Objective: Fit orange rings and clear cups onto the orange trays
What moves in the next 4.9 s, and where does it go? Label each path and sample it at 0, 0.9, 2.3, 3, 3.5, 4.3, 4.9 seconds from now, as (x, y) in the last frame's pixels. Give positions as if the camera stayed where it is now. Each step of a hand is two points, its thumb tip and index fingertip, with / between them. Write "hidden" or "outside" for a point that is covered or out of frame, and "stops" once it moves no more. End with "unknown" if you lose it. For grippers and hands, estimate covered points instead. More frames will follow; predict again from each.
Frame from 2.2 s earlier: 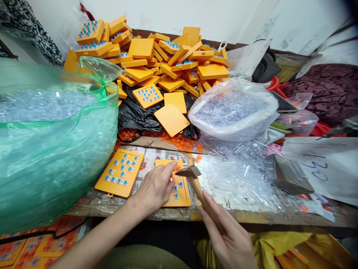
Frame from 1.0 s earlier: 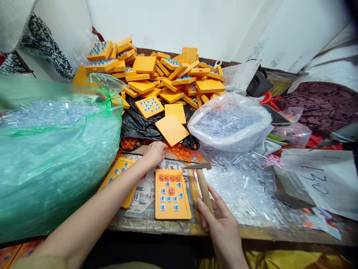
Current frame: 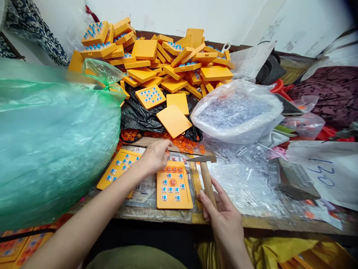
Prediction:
wooden-handled hammer: (207, 183) (188, 199) (209, 186) (207, 202) (201, 204) (196, 201) (208, 198)
left hand: (166, 156)/(171, 150) (163, 190)/(166, 177) (165, 156)/(166, 153) (172, 188)/(187, 168) (171, 188)/(181, 165) (169, 188)/(170, 159) (177, 181)/(177, 158)
right hand: (201, 193)/(208, 177) (202, 228)/(195, 204) (203, 195)/(211, 179) (205, 220)/(208, 201) (206, 226)/(206, 205) (199, 217)/(196, 196) (200, 189)/(209, 174)

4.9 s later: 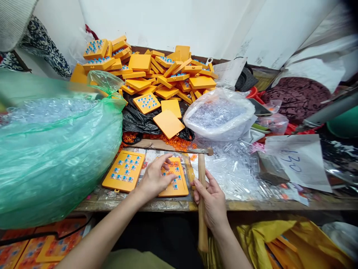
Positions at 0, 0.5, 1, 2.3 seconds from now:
wooden-handled hammer: (202, 187) (206, 182) (199, 191) (205, 176)
left hand: (175, 174)/(174, 155) (185, 148)/(183, 145) (175, 180)/(181, 171) (166, 145)/(169, 145)
right hand: (195, 178)/(202, 167) (198, 178)/(205, 168) (205, 209)/(201, 188) (200, 179)/(205, 170)

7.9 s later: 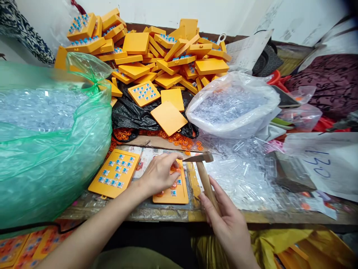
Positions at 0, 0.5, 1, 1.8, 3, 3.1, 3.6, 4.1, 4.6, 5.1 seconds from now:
wooden-handled hammer: (206, 185) (202, 188) (203, 189) (247, 191) (196, 183) (206, 188) (206, 180) (211, 182) (189, 192) (202, 196)
left hand: (177, 172)/(182, 160) (176, 172)/(182, 159) (174, 173)/(182, 158) (225, 205)/(220, 203) (175, 174)/(178, 159) (178, 175)/(180, 159) unknown
right hand: (202, 195)/(206, 177) (205, 206)/(203, 184) (205, 205)/(204, 185) (229, 193)/(248, 180) (202, 204)/(198, 184) (205, 200)/(205, 181) (200, 186)/(206, 171) (202, 187)/(211, 172) (170, 198)/(171, 194) (183, 208)/(183, 205)

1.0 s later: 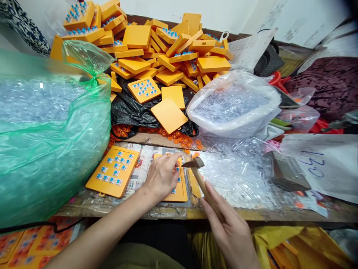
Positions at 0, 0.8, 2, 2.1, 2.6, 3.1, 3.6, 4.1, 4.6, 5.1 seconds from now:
wooden-handled hammer: (204, 187) (248, 190) (197, 181) (207, 186) (206, 178) (211, 180) (190, 190) (203, 194) (198, 187) (190, 186)
small clear plastic cup: hidden hidden hidden hidden hidden hidden hidden (182, 207) (165, 171) (163, 172)
left hand: (174, 171)/(182, 155) (224, 203)/(219, 200) (175, 171)/(179, 156) (178, 172)/(181, 157) unknown
right hand: (204, 203)/(204, 183) (229, 191)/(248, 179) (201, 202)/(198, 181) (205, 198)/(205, 179) (200, 184)/(205, 169) (202, 185)/(211, 170) (171, 196)/(171, 191) (183, 205)/(183, 202) (193, 201)/(198, 179) (193, 203)/(194, 181)

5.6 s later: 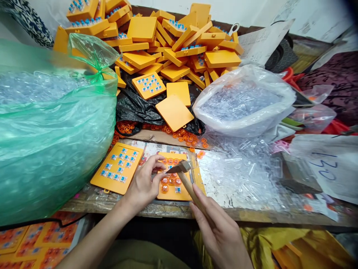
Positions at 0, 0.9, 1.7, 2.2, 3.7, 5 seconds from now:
wooden-handled hammer: (190, 188) (202, 171) (189, 168) (183, 156) stops
orange plastic tray: (173, 178) (173, 178) (176, 184) (168, 183) (176, 179) (170, 194)
left hand: (163, 172)/(165, 160) (165, 171)/(165, 168) (173, 169)/(170, 161) (162, 171)/(160, 159) (168, 179)/(161, 157) (157, 178)/(157, 166)
right hand: (195, 209)/(193, 184) (198, 179)/(202, 163) (186, 171)/(186, 159) (168, 180)/(160, 170) (176, 184)/(183, 180) (216, 162)/(212, 155)

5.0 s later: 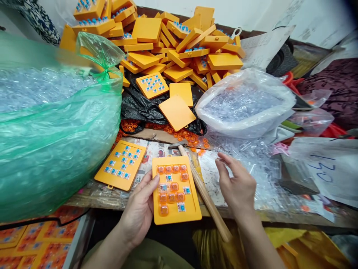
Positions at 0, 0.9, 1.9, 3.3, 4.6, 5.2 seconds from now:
orange plastic tray: (175, 190) (180, 191) (180, 196) (174, 175) stops
clear plastic strip: hidden hidden hidden hidden (192, 167) (198, 173)
left hand: (160, 175)/(159, 164) (173, 185)/(166, 165) (190, 207)/(171, 168) (181, 192)/(158, 164) (178, 186)/(168, 164) (181, 189)/(166, 164)
right hand: (217, 161)/(213, 154) (183, 186)/(191, 165) (191, 172)/(195, 157) (184, 192)/(198, 185) (200, 176)/(193, 176) (204, 177)/(208, 179)

